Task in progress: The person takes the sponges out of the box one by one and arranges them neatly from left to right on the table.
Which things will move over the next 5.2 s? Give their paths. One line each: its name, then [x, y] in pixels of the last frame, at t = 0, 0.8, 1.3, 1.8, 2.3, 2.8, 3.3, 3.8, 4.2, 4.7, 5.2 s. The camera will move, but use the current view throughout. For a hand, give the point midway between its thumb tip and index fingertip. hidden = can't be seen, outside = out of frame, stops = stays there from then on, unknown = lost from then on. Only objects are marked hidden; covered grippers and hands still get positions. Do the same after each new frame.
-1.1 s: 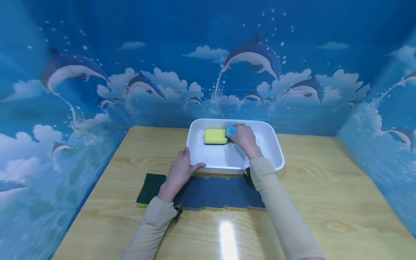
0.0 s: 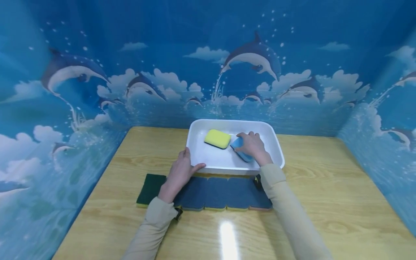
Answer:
blue sponge with dark scouring pad: [242, 149] [268, 157] [304, 179] [293, 191] [285, 192] stops
right hand: [236, 142] [271, 156] [307, 187] [292, 191] [289, 191] [284, 191] [284, 192] [280, 169] [236, 147] [221, 138] [221, 143]

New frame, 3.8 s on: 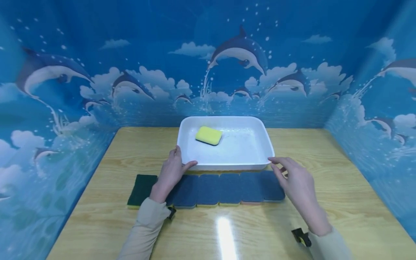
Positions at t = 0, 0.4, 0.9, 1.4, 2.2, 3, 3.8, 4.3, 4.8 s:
yellow sponge with dark scouring pad: [209, 136] [209, 136] [207, 136] [208, 139] [240, 140] [299, 180] [291, 187] [297, 184] [304, 186]
right hand: [269, 164] [226, 144] [211, 135] [212, 140] [244, 142] [310, 178] [294, 181] [303, 181] [309, 183]

